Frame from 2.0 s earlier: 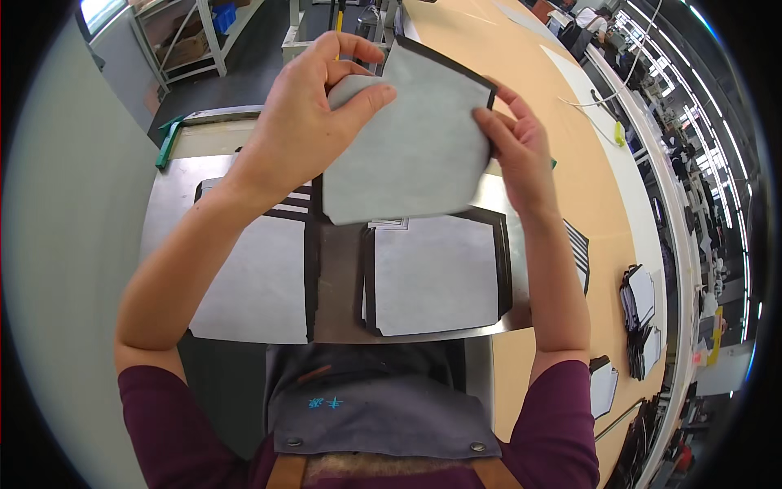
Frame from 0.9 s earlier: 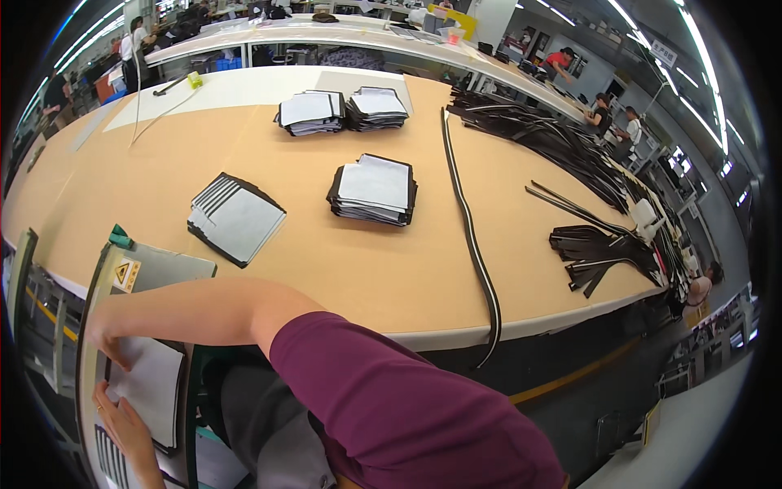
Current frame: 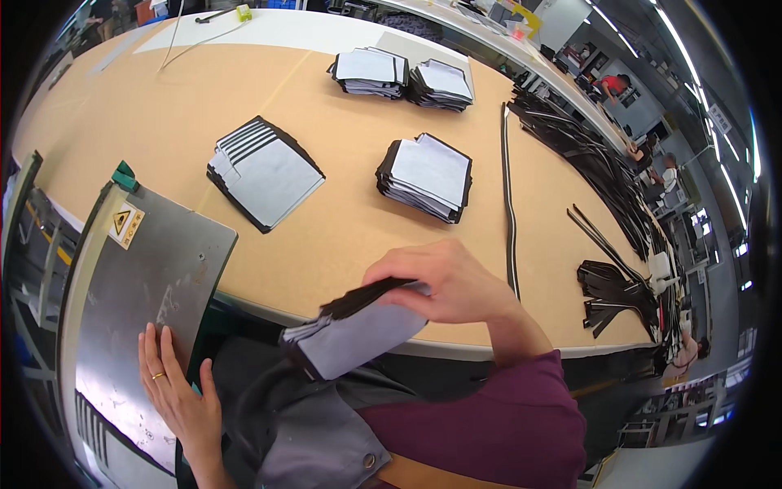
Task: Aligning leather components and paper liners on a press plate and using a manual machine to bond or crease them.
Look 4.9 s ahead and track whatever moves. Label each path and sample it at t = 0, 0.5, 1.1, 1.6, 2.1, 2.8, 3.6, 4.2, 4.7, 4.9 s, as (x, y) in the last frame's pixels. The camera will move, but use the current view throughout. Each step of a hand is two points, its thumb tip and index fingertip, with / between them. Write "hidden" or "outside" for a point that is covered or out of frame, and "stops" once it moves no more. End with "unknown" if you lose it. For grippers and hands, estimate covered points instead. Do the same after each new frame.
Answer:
stack of lined leather panels: (357, 330) (441, 174) hidden hidden hidden hidden hidden hidden hidden hidden
grey-lined black leather panel: (132, 471) (132, 471) (132, 471) (128, 475) (93, 381) (95, 347) (91, 351) (131, 350) (129, 372) (129, 372)
left hand: (196, 361)/(162, 330) (199, 359)/(167, 324) (176, 447)/(135, 436) outside/(149, 485) (122, 382)/(92, 358) (116, 369)/(79, 343) (120, 365)/(75, 345) (109, 430)/(92, 419) (116, 439)/(104, 433) (112, 444)/(102, 441)
right hand: (388, 307)/(371, 288) (455, 158)/(453, 142) (295, 212)/(274, 194) (108, 410)/(108, 409) (93, 310)/(78, 286) (101, 329)/(82, 304) (106, 328)/(82, 294) (156, 341)/(114, 319) (121, 425)/(99, 414) (120, 431)/(106, 417)

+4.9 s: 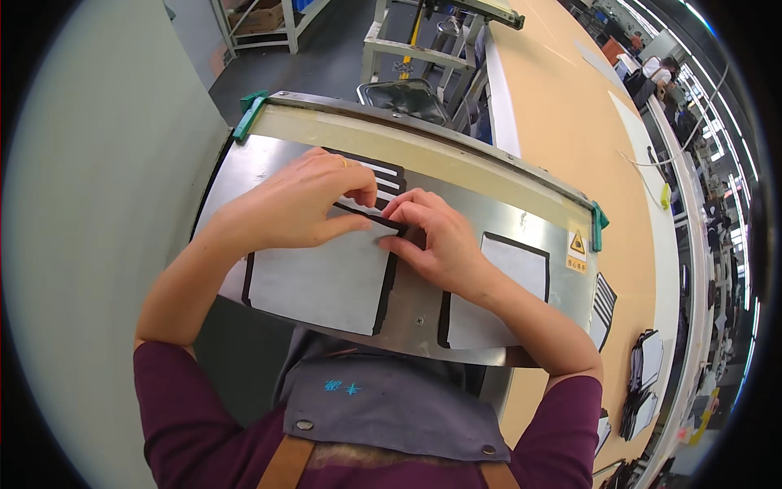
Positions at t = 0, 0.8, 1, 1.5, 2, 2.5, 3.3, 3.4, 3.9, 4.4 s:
grey-lined black leather panel: (324, 267) (453, 202) (456, 195) (442, 201) (454, 208) (542, 280) (495, 306) stops
grey-lined black leather panel: hidden (337, 258) (337, 258) (337, 258) (337, 258) (337, 258) (317, 266) (343, 252) (461, 206) (460, 200)
left hand: (361, 228)/(358, 207) (449, 230)/(446, 166) (451, 229)/(446, 159) (425, 187)/(409, 150) (419, 188)/(403, 166) (495, 234)/(492, 204) (345, 208)/(344, 195) (371, 207)/(369, 189) (456, 216)/(460, 168) (450, 215)/(451, 158)
right hand: (384, 245)/(392, 220) (466, 223)/(481, 180) (464, 218)/(482, 174) (463, 218)/(481, 174) (478, 181)/(494, 149) (567, 207)/(559, 199) (432, 252)/(440, 196) (413, 235)/(417, 179) (498, 197)/(510, 161) (475, 214)/(489, 171)

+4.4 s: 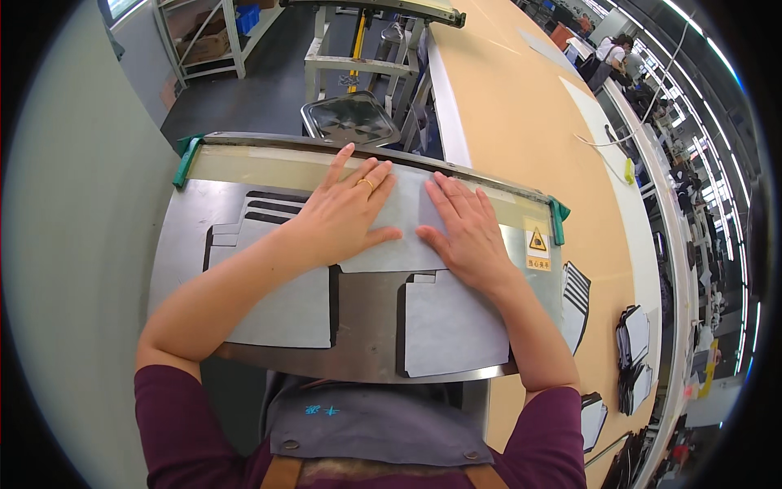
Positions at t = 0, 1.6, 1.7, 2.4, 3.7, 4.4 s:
grey-lined black leather panel: (401, 220) (486, 303) (482, 312) (444, 326) stops
grey-lined black leather panel: (276, 300) (276, 300) (276, 300) (280, 294) (393, 220) (390, 218)
left hand: (396, 234)/(391, 175) (425, 261)/(418, 230) (422, 284)/(418, 249) (334, 231)/(331, 214) (396, 245)/(385, 179) (356, 197)/(340, 172)
right hand: (422, 229)/(432, 182) (511, 223)/(505, 209) (504, 246)/(499, 227) (387, 271)/(382, 224) (421, 223)/(433, 184) (418, 199)/(434, 164)

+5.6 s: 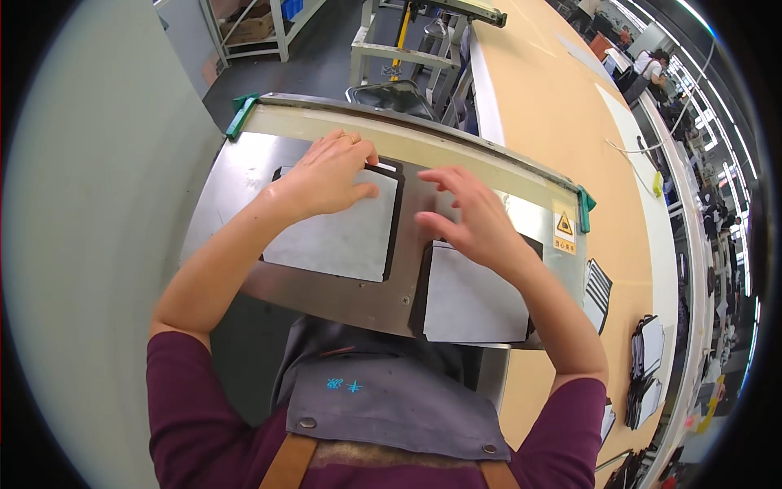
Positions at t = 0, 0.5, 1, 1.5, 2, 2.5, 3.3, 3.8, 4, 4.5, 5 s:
grey-lined black leather panel: (335, 226) (418, 180) (435, 181) (428, 183) (426, 182) (468, 172) (473, 287) stops
grey-lined black leather panel: hidden (329, 217) (329, 217) (329, 217) (329, 217) (329, 217) (344, 200) (400, 174) (404, 172) (396, 176) (425, 164)
left hand: (368, 185)/(364, 162) (388, 142)/(390, 121) (427, 202)/(426, 152) (430, 194)/(421, 141) (406, 161)/(394, 143) (472, 129)/(464, 121) (394, 219)/(393, 169) (398, 189)/(392, 140) (397, 187)/(392, 137) (383, 170)/(369, 131) (419, 126)/(412, 108)
right hand: (424, 218)/(427, 180) (459, 159)/(466, 126) (450, 197)/(459, 159) (450, 194)/(461, 157) (452, 174)/(469, 137) (516, 140)/(513, 121) (448, 221)/(449, 180) (426, 191)/(434, 150) (423, 191)/(434, 149) (418, 192)/(431, 150) (472, 143)/(490, 109)

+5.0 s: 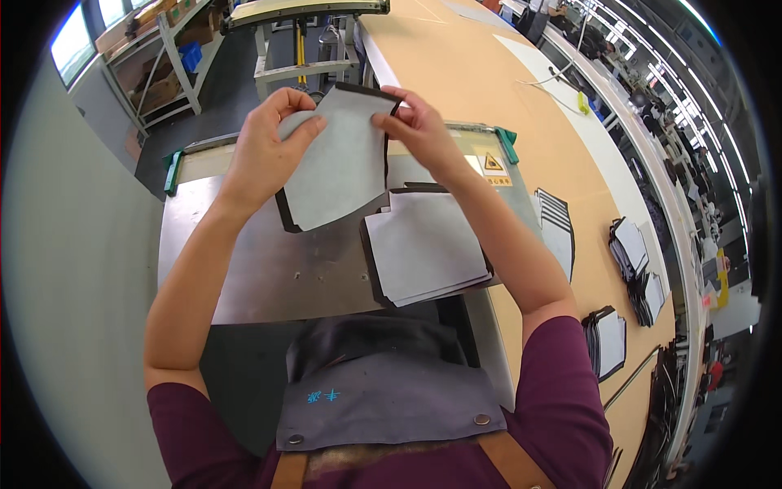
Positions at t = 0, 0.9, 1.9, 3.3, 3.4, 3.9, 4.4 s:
stack of lined leather panels: hidden (418, 238) (593, 259) (615, 338) stops
fanned stack of lined leather panels: (556, 232) (556, 232) (556, 232) (526, 232) (528, 237) (577, 198) (275, 253)
left hand: (318, 127)/(308, 114) (410, 308)/(401, 216) (470, 286)/(478, 265) (480, 303)/(491, 287) (478, 304)/(489, 288) (436, 250)/(433, 210) (234, 268)/(204, 224)
right hand: (372, 125)/(382, 90) (419, 208)/(417, 180) (616, 275)/(621, 260) (545, 233)/(555, 235) (553, 234)/(558, 235) (604, 182)/(596, 163) (314, 231)/(321, 154)

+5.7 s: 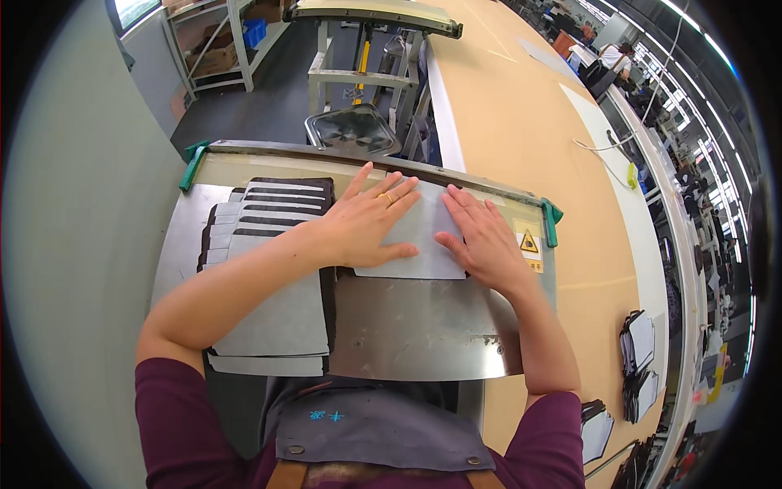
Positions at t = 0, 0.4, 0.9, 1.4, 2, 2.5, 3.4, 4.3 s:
grey-lined black leather panel: (413, 230) (411, 226) (398, 229) (443, 297) (445, 311) stops
grey-lined black leather panel: (274, 301) (274, 301) (274, 301) (271, 300) (404, 227) (409, 227) (401, 230) (443, 223)
left hand: (412, 250)/(414, 192) (411, 243)/(405, 184) (388, 234)/(375, 193) (287, 253)/(283, 233) (401, 217)/(403, 182) (408, 241)/(401, 185) (383, 219)/(365, 183) (423, 185)/(409, 171)
right hand: (439, 236)/(449, 196) (432, 230)/(443, 192) (420, 243)/(417, 200) (451, 295)/(445, 253) (449, 212)/(463, 166) (434, 230)/(439, 190) (428, 237)/(442, 197) (497, 180)/(487, 158)

